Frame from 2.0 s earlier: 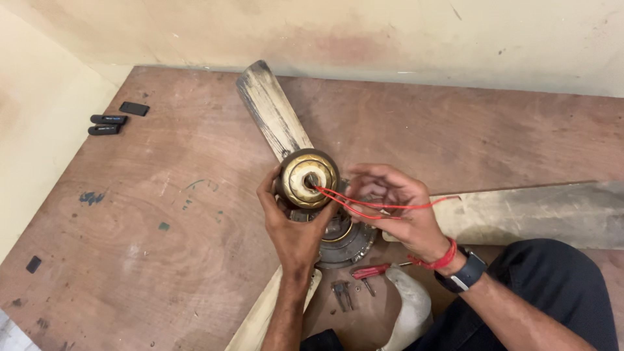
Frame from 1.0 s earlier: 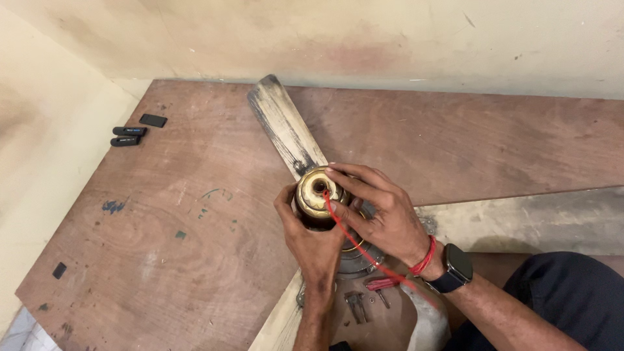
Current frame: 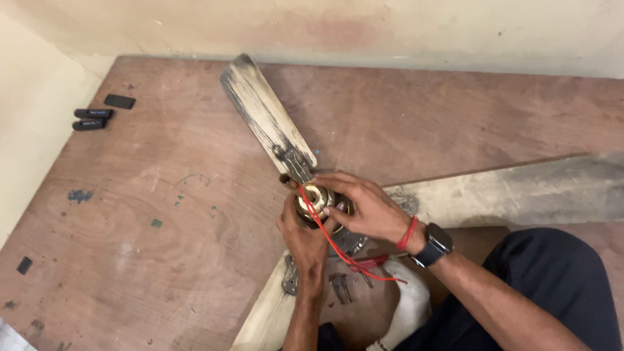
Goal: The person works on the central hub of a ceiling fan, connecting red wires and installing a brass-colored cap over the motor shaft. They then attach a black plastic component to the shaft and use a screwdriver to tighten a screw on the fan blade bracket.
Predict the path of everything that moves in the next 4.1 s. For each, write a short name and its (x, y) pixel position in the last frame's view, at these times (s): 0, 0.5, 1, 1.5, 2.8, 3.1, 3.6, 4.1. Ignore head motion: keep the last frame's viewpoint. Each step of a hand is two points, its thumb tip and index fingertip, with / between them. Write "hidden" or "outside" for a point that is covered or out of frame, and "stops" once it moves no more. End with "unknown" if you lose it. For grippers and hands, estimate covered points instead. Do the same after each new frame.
left hand: (338, 212)/(298, 188) (339, 238)/(297, 204) (338, 237)/(299, 205) (343, 240)/(299, 207) (344, 238)/(301, 208) stops
right hand: (329, 212)/(315, 179) (328, 226)/(319, 191) (327, 233)/(316, 193) (320, 235)/(322, 193) (318, 235)/(328, 190) (325, 234)/(323, 192) stops

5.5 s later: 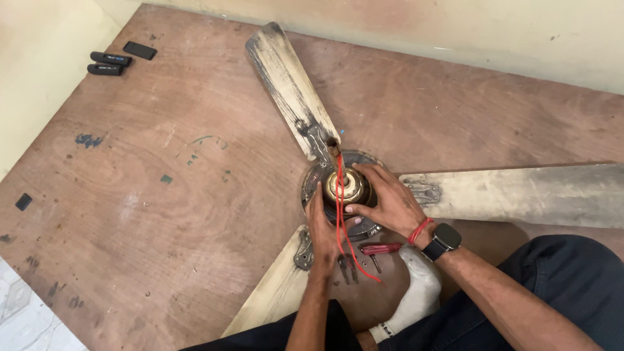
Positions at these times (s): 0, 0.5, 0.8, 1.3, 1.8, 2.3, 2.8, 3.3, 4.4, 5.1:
black roller shackle clamp: (347, 268) (347, 268) (350, 270) (354, 274) (307, 251) (286, 177) (319, 124) (336, 124) stops
left hand: (360, 223)/(319, 183) (345, 255)/(340, 238) (362, 277)/(346, 258) (362, 283)/(349, 258) (309, 261)/(302, 236) (299, 189)/(269, 156) (330, 140)/(294, 101) (339, 145)/(314, 106) (335, 155)/(299, 121) (327, 156)/(333, 128)
right hand: (349, 211)/(356, 165) (353, 204)/(358, 168) (356, 204)/(361, 171) (353, 184)/(354, 161) (334, 174)/(343, 156) (343, 173)/(342, 154) (342, 173)/(338, 153) (342, 175)/(337, 156) stops

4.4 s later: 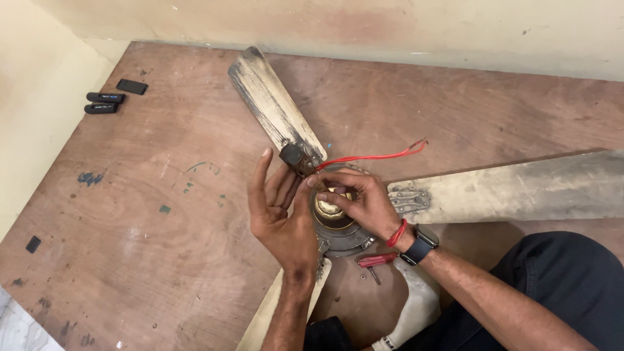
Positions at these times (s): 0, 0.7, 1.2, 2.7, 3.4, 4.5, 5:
metal bolt: (374, 276) (374, 276) (374, 276) (374, 276) hidden (332, 180) (323, 180)
left hand: (308, 180)/(268, 151) (301, 181)/(300, 156) (311, 179)/(303, 152) (308, 180)/(290, 152) (313, 182)/(296, 155) (315, 184)/(302, 155) (315, 185)/(304, 156)
right hand: (321, 198)/(318, 177) (322, 197)/(315, 180) (321, 197)/(318, 176) (334, 203)/(338, 196) (369, 291)/(362, 286) (344, 185)/(346, 169) (342, 189)/(341, 172)

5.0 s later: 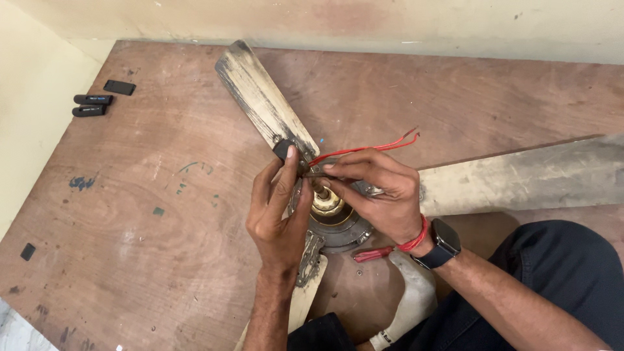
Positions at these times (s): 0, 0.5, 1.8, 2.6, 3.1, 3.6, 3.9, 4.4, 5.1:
black roller shackle clamp: (287, 153) (287, 153) (307, 159) (302, 161) (306, 160) (308, 167) stops
metal bolt: (314, 175) (318, 172) (323, 152) hidden hidden hidden hidden hidden hidden
left hand: (305, 180)/(292, 150) (307, 180)/(294, 150) (310, 181)/(297, 161) (308, 186)/(295, 171) (312, 189)/(300, 179) (309, 188)/(294, 173) (306, 189)/(294, 174) (304, 189)/(298, 181) (305, 190)/(291, 170)
right hand: (332, 184)/(331, 166) (331, 183)/(334, 167) (336, 165)/(327, 148) (323, 186)/(317, 161) (324, 181)/(323, 160) (323, 178)/(323, 165) (321, 186)/(320, 164) (315, 192)/(317, 165) (317, 190)/(322, 162)

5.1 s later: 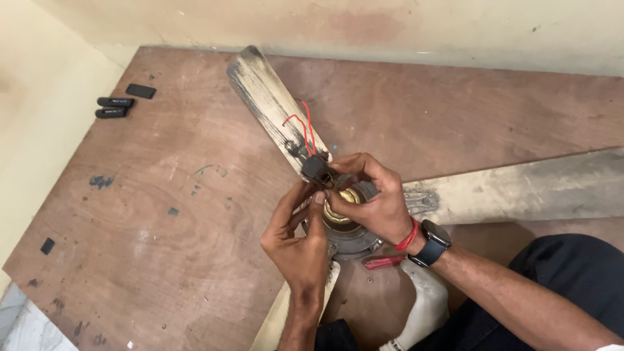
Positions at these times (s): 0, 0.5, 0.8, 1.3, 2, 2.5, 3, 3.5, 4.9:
small metal nut: (371, 280) (371, 280) (370, 279) (353, 262) (316, 191) stops
left hand: (319, 193)/(305, 173) (366, 287)/(361, 278) (370, 285)/(367, 278) (355, 263)/(352, 256) (314, 198)/(309, 186) (313, 195)/(312, 188) (317, 199)/(309, 187) (321, 204)/(310, 190) (313, 197)/(302, 187)

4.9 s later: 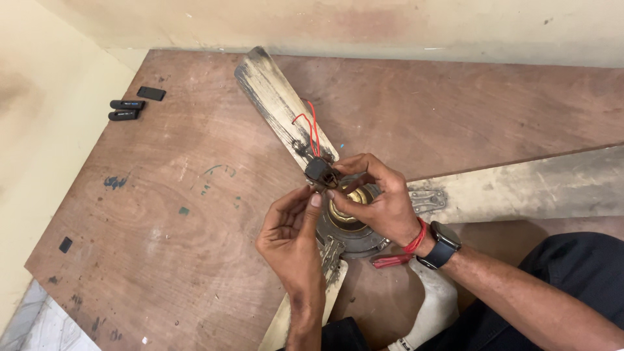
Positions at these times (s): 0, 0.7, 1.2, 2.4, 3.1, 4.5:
left hand: (317, 196)/(306, 186) (305, 201)/(297, 187) (338, 218)/(297, 187) (361, 219)/(319, 191) (364, 224)/(314, 194) (320, 191)/(318, 180)
right hand: (333, 193)/(338, 167) (333, 193)/(339, 166) (333, 194)/(339, 165) (334, 195)/(339, 167) (335, 195)/(340, 166) (345, 182)/(338, 166)

